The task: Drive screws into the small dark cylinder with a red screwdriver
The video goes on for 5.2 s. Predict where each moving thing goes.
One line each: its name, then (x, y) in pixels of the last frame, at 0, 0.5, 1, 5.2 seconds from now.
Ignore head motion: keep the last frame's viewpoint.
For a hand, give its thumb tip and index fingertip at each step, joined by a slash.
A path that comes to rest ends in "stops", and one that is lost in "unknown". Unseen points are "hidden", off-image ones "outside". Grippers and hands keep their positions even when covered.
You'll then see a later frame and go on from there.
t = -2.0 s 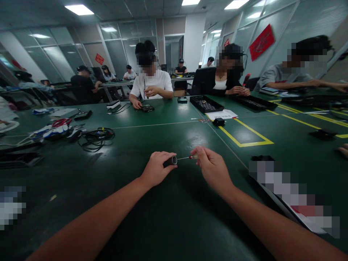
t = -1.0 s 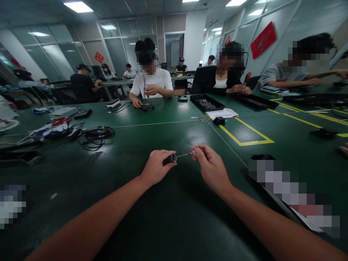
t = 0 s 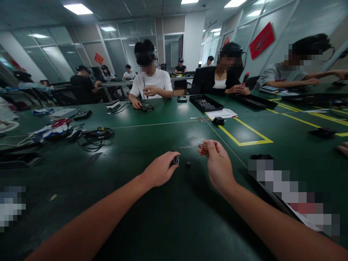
small dark cylinder: (175, 160) (168, 157) (163, 154) (68, 158)
red screwdriver: (198, 146) (197, 147) (195, 148) (192, 152)
left hand: (177, 165)/(181, 156) (190, 169)/(189, 164) (172, 156)/(171, 158) (70, 156)/(67, 148)
right hand: (208, 139)/(203, 144) (209, 140)/(203, 144) (206, 141)/(201, 145) (198, 143)/(194, 148)

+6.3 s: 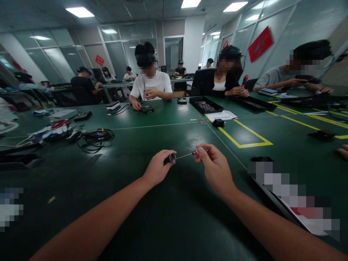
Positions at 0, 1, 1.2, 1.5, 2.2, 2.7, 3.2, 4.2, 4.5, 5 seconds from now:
right hand: (198, 147)/(196, 149) (192, 154)/(189, 158) (197, 149)/(191, 152) (198, 149)/(192, 157) (197, 150)/(191, 154) (196, 149)/(192, 151) (201, 145)/(197, 150) (198, 149)/(194, 148) (197, 149)/(192, 153) (197, 149)/(194, 148)

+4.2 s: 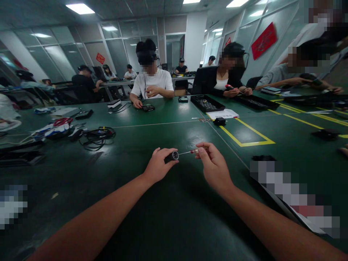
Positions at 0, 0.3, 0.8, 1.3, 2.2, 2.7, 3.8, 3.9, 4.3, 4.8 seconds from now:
right hand: (199, 147)/(196, 146) (198, 147)/(193, 151) (198, 147)/(195, 146) (206, 142)/(202, 148) (199, 146)/(195, 148) (198, 145)/(193, 151) (201, 144)/(197, 148) stops

